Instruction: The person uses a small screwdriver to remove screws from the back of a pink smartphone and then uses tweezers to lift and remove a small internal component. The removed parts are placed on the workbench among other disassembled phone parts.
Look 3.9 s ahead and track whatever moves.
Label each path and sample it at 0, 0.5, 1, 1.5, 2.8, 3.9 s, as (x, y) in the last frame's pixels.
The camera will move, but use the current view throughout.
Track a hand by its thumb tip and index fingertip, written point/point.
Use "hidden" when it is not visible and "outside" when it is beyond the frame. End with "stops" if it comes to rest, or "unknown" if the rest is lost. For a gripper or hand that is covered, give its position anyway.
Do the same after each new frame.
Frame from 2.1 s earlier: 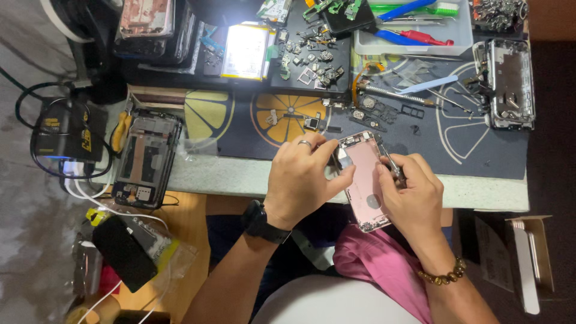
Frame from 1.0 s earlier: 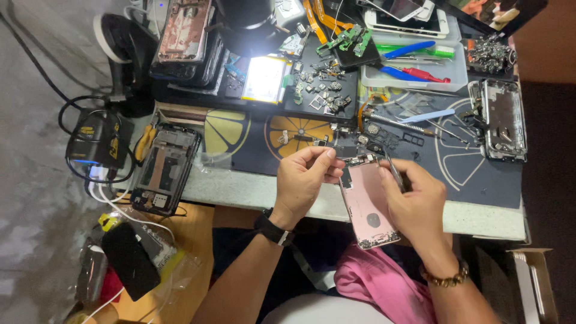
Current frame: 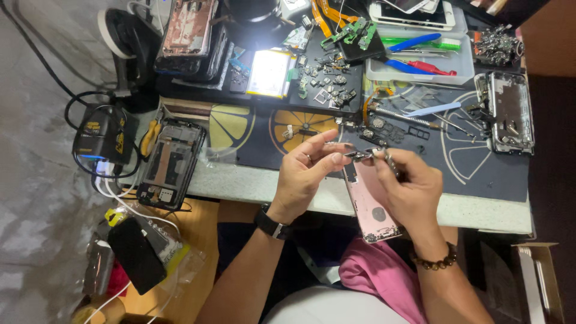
small metal screwdriver with red cap: (392, 163) (383, 167) (391, 160) (394, 159) (418, 157) (395, 175)
small black phone speaker module: (357, 155) (352, 152) (356, 151) (357, 154) (307, 121) (302, 127)
left hand: (336, 157)/(336, 132) (336, 155)/(339, 139) (339, 159)/(342, 141) (342, 162)/(343, 143) (307, 124)/(300, 116) (335, 176)/(339, 165)
right hand: (378, 160)/(380, 152) (369, 169)/(374, 153) (372, 165)/(375, 148) (376, 164)/(376, 151) (403, 159)/(404, 151) (378, 175)/(382, 163)

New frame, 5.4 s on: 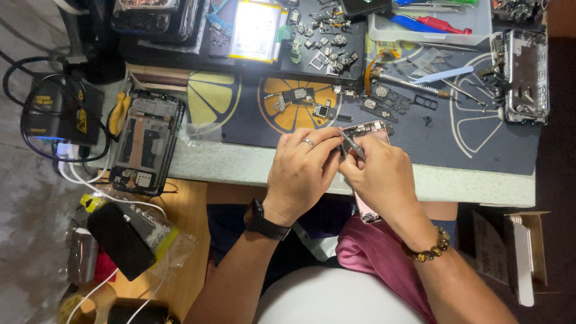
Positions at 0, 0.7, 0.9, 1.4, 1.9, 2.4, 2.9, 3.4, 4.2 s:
pink smartphone back housing: (370, 171) (369, 169) (369, 169) (374, 175) (376, 173) (377, 175) (376, 175) (377, 175) (381, 174)
small metal screwdriver with red cap: (356, 148) (356, 146) (363, 142) (397, 153) (397, 153) (399, 153) stops
left hand: (337, 155)/(338, 141) (336, 155)/(340, 139) (339, 156)/(341, 139) (343, 164)/(350, 156) (348, 168)/(336, 169) (347, 168)/(334, 166) (353, 168)/(340, 165) (349, 165)/(343, 162) (364, 173)/(354, 174)
right hand: (347, 156)/(353, 151) (349, 156)/(359, 156) (353, 151)/(362, 150) (387, 151)/(391, 141) stops

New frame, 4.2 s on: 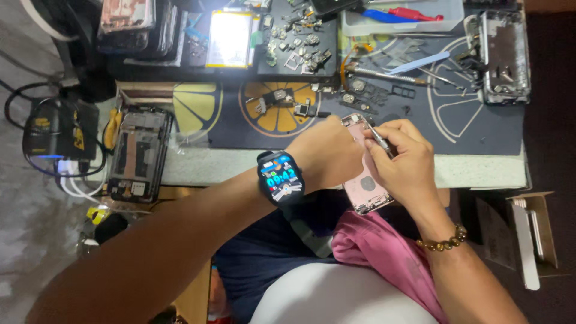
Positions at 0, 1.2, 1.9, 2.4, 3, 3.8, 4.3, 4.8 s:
pink smartphone back housing: (364, 166) (353, 165) (352, 165) (348, 168) (348, 169) (344, 166) (340, 167) (344, 174)
small metal screwdriver with red cap: (382, 142) (379, 143) (377, 145) (370, 150) (371, 153) (337, 140) (338, 134) (364, 115)
left hand: (348, 167)/(338, 168) (328, 154)/(325, 154) (328, 148)/(327, 145) (324, 146)/(323, 142) (334, 159)/(321, 137) (335, 175)/(328, 167) (334, 174)/(326, 165) (334, 180)/(327, 172)
right hand: (370, 142)/(369, 131) (367, 142)/(366, 131) (366, 145)/(366, 134) (361, 150)/(362, 138) (363, 151)/(364, 140) (331, 145)/(330, 136) (331, 135)/(334, 134) (343, 117)/(343, 121)

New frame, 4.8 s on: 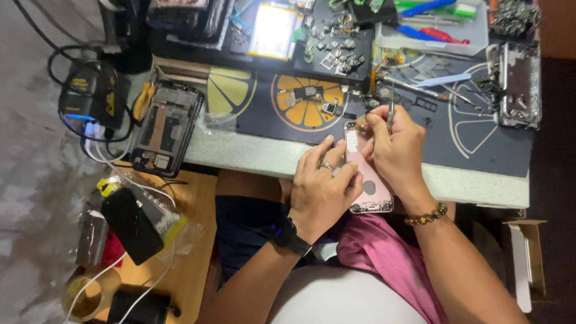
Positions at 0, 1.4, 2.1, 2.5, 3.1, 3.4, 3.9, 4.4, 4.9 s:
pink smartphone back housing: (367, 168) (373, 165) (374, 162) (374, 163) (375, 166) (379, 164) stops
small metal screwdriver with red cap: (391, 115) (402, 124) (399, 122) (404, 137) (398, 135) (394, 127) (394, 125) (395, 126) (414, 142)
left hand: (356, 173)/(351, 165) (367, 140)/(357, 133) (365, 136)/(356, 133) (367, 137)/(355, 132) (351, 200)/(366, 156) (364, 190)/(365, 153) (357, 185)/(362, 148) (366, 192)/(365, 153) (359, 193)/(366, 157)
right hand: (370, 115)/(368, 120) (404, 131)/(405, 119) (401, 132)/(405, 123) (396, 134)/(398, 124) (394, 133)/(394, 122) (397, 128)/(399, 118) (399, 129)/(400, 119) (398, 128)/(399, 118) (410, 142)/(414, 129)

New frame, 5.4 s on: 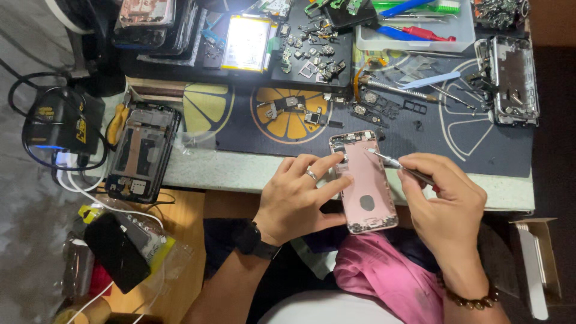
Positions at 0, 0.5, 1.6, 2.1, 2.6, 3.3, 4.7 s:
small metal screwdriver with red cap: (403, 167) (399, 164) (401, 147) (376, 127) (386, 121) (383, 126) (407, 154)
left hand: (347, 217)/(350, 180) (355, 234)/(348, 178) (354, 203)/(346, 177) (354, 203)/(346, 177) (358, 155)/(356, 138) (360, 154)/(353, 138) (364, 150)/(363, 141)
right hand: (404, 170)/(408, 158) (401, 165)/(403, 155) (401, 153)/(399, 141) (368, 123)/(382, 117) (374, 126)/(380, 113) (382, 129)/(381, 114) (410, 156)/(412, 148)

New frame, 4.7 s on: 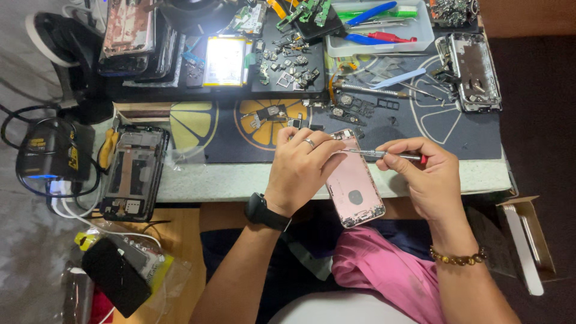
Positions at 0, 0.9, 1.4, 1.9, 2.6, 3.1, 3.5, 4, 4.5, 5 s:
pink smartphone back housing: (352, 180) (353, 183) (353, 183) (353, 183) (362, 181) stops
small metal screwdriver with red cap: (387, 156) (392, 156) (387, 149) (340, 119) (395, 159) (390, 159) (399, 157) (395, 156) (387, 164) (384, 162)
left hand: (344, 155)/(342, 147) (352, 111)/(349, 109) (354, 102)/(350, 98) (286, 103)/(284, 95) (354, 147)/(346, 134) (357, 144)/(349, 141) (355, 140)/(347, 141) (353, 157)/(343, 135) (344, 168)/(331, 144) (343, 168)/(331, 145)
right hand: (389, 157)/(391, 149) (396, 155)/(397, 149) (393, 152)/(394, 146) (334, 116)/(335, 110) (394, 161)/(399, 154) (392, 164)/(395, 157) (396, 158)/(396, 149) (396, 157)/(398, 150) (390, 165)/(391, 158) (385, 163)/(387, 155)

